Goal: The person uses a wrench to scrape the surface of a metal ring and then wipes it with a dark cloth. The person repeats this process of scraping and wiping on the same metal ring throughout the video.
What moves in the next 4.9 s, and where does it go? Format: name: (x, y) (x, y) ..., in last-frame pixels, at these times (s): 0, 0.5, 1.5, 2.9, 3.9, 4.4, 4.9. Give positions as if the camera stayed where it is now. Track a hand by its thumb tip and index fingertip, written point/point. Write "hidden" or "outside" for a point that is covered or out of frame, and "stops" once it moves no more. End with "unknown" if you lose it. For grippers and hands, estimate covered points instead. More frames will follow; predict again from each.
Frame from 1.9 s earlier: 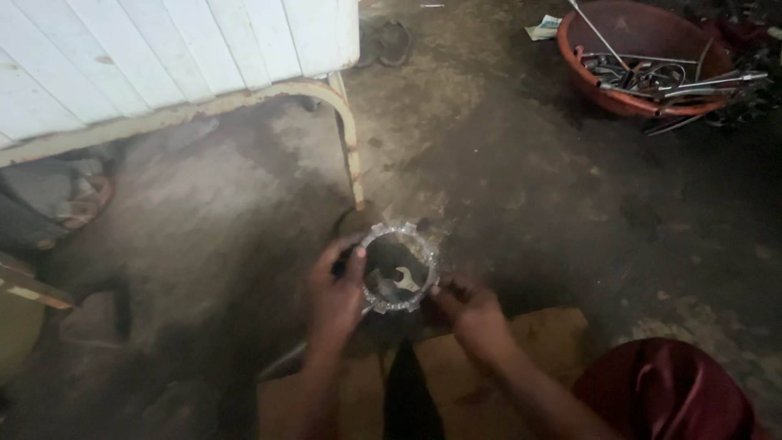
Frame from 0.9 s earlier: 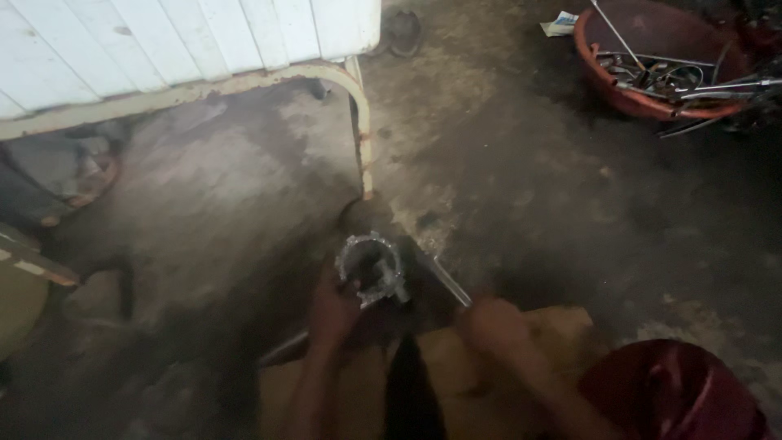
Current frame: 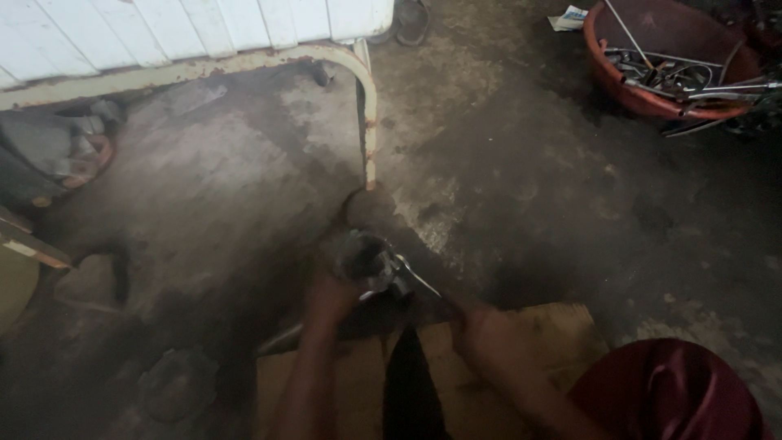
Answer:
steel open-ended wrench: (434, 291) (436, 288) (438, 264) (417, 293) (417, 283) (434, 261) (441, 278)
left hand: (370, 282)/(321, 244) (379, 275)/(358, 234) (382, 276)/(356, 238) (378, 270)/(357, 232) (376, 271)/(338, 229) (376, 269)/(360, 232) (371, 275)/(350, 235)
right hand: (453, 319)/(448, 293) (452, 313)/(447, 292) (464, 313)/(449, 275) (445, 330)/(435, 300) (441, 319)/(434, 287) (448, 301)/(442, 262) (456, 305)/(464, 305)

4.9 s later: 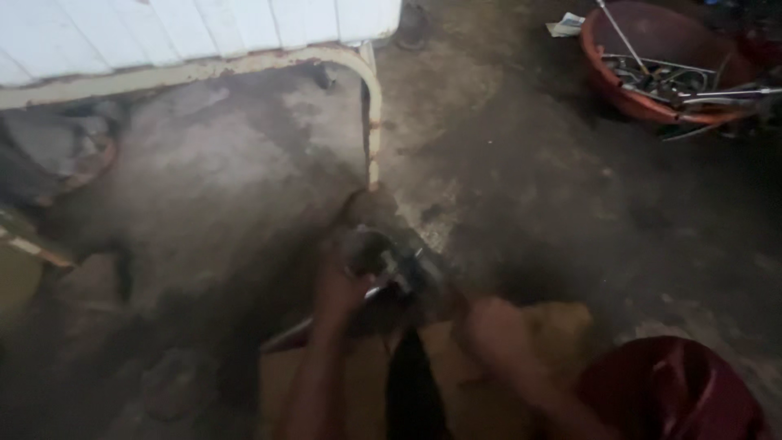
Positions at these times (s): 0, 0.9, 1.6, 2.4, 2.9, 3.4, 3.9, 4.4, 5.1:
steel open-ended wrench: (440, 276) (436, 294) (426, 289) (438, 257) (432, 264) (435, 268) (435, 287) (430, 265) (435, 290)
left hand: (371, 273)/(351, 233) (383, 277)/(339, 237) (387, 273)/(371, 234) (379, 274)/(367, 232) (385, 270)/(373, 231) (370, 281)/(360, 232) (385, 280)/(364, 237) (388, 271)/(365, 237) (390, 273)/(373, 232)
right hand: (455, 303)/(463, 303) (449, 309)/(456, 320) (452, 325)/(464, 325) (453, 291)/(449, 272) (444, 317)/(445, 304) (458, 302)/(451, 278) (450, 312)/(446, 297) (451, 309)/(444, 274) (458, 314)/(453, 300)

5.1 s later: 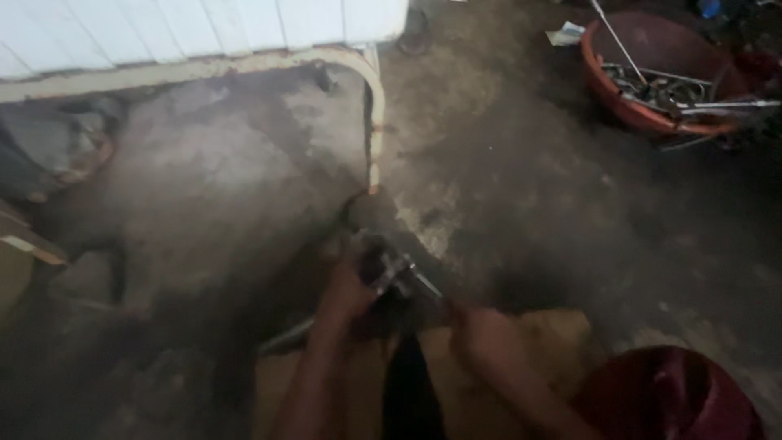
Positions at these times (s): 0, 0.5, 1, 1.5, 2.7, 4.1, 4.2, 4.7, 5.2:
steel open-ended wrench: (436, 292) (430, 293) (429, 286) (430, 272) (419, 304) (445, 275) (438, 291) (450, 259) (436, 278)
left hand: (391, 275)/(375, 234) (389, 278)/(378, 243) (377, 273)/(353, 232) (375, 276)/(344, 235) (376, 278)/(346, 236) (388, 281)/(374, 241) (391, 280)/(378, 241) (381, 281)/(363, 241) (396, 272)/(379, 240)
right hand: (458, 317)/(454, 303) (454, 331)/(448, 304) (447, 318)/(448, 308) (451, 315)/(442, 286) (448, 324)/(437, 296) (476, 316)/(463, 298) (457, 324)/(453, 313) (466, 309)/(461, 282) (452, 320)/(448, 289)

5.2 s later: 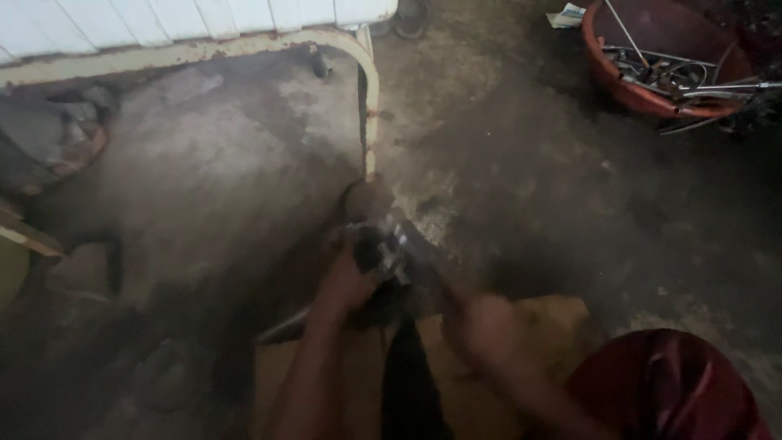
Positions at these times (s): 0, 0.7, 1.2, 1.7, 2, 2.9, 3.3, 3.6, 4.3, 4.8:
toothed metal ring: (370, 253) (366, 252) (366, 241) (374, 214) (439, 273) (454, 263) (453, 251) (434, 253) (435, 244) (453, 251)
steel open-ended wrench: (431, 266) (421, 286) (427, 271) (462, 304) stops
dark cloth: (409, 380) (409, 380) (409, 380) (412, 347) (484, 243) (486, 247) (529, 230) (419, 244) (431, 240) (341, 245)
left hand: (394, 262)/(376, 230) (386, 269)/(362, 231) (381, 258)/(370, 233) (346, 224)/(340, 222) (421, 239)/(419, 244) (442, 218)/(442, 236) (424, 210)/(409, 205) (396, 210)/(390, 216) (402, 224)/(387, 218) (310, 192)/(319, 213)
right hand: (450, 309)/(446, 279) (454, 305)/(449, 273) (455, 298)/(451, 277) (444, 306)/(437, 303) (472, 248)/(468, 228) (473, 239)/(479, 232) (534, 203)/(520, 225) (479, 235)/(459, 246) (457, 260)/(456, 257) (483, 252)/(477, 250)

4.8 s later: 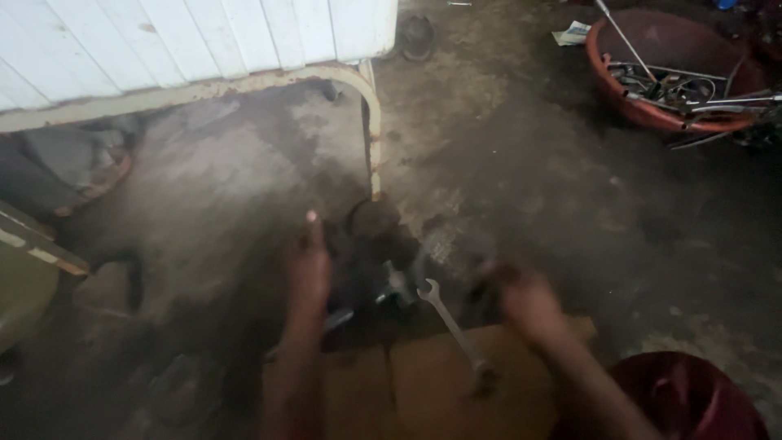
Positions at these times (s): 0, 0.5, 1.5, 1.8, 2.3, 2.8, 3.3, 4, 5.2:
toothed metal ring: (455, 271) (436, 267) (432, 241) (435, 250) (384, 282) (411, 257) (411, 251) (368, 281) (375, 283)
steel open-ended wrench: (455, 330) (455, 330) (455, 330) (455, 330) (455, 330) (455, 330) (455, 330) (463, 294) (436, 290)
dark cloth: (342, 269) (421, 272) (465, 279) (547, 262) (405, 412) stops
left hand: (315, 215)/(325, 234) (394, 249)/(391, 246) (404, 242)/(409, 257) (391, 241)/(396, 259) (355, 257)/(351, 246) (367, 232)/(376, 238) (385, 257)/(380, 248) (346, 263)/(344, 252) (353, 264)/(350, 258)
right hand: (484, 273)/(479, 270) (471, 275)/(470, 264) (469, 286)/(467, 271) (526, 249)/(526, 239) (450, 307)/(456, 294) (442, 284)/(436, 288) (440, 281)/(434, 284) (467, 318)/(466, 308) (458, 330)/(464, 322)

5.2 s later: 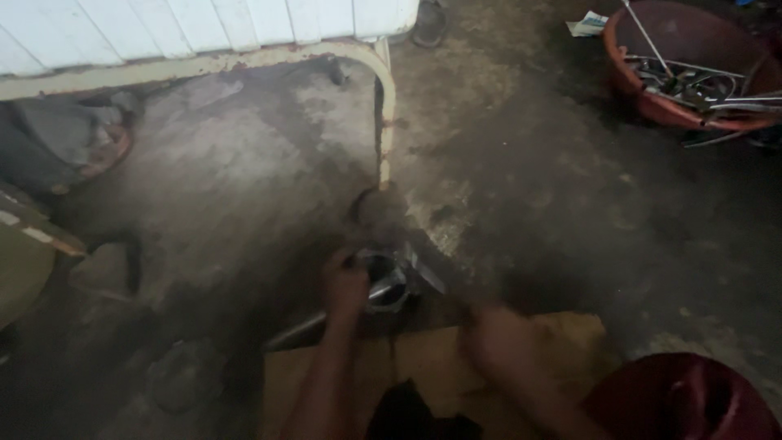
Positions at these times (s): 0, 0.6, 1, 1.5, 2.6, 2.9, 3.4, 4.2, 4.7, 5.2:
steel open-ended wrench: (445, 288) (453, 267) (442, 293) (448, 282) (452, 258) (453, 259) (466, 266) (456, 288) (444, 293) (451, 268)
right hand: (464, 330)/(469, 321) (470, 313)/(465, 284) (463, 322)/(460, 293) (469, 334)/(479, 330) (477, 310)/(478, 302) (478, 314)/(487, 321) (485, 299)/(484, 288) (480, 323)/(477, 298) (474, 315)/(481, 311) (467, 317)/(472, 302)

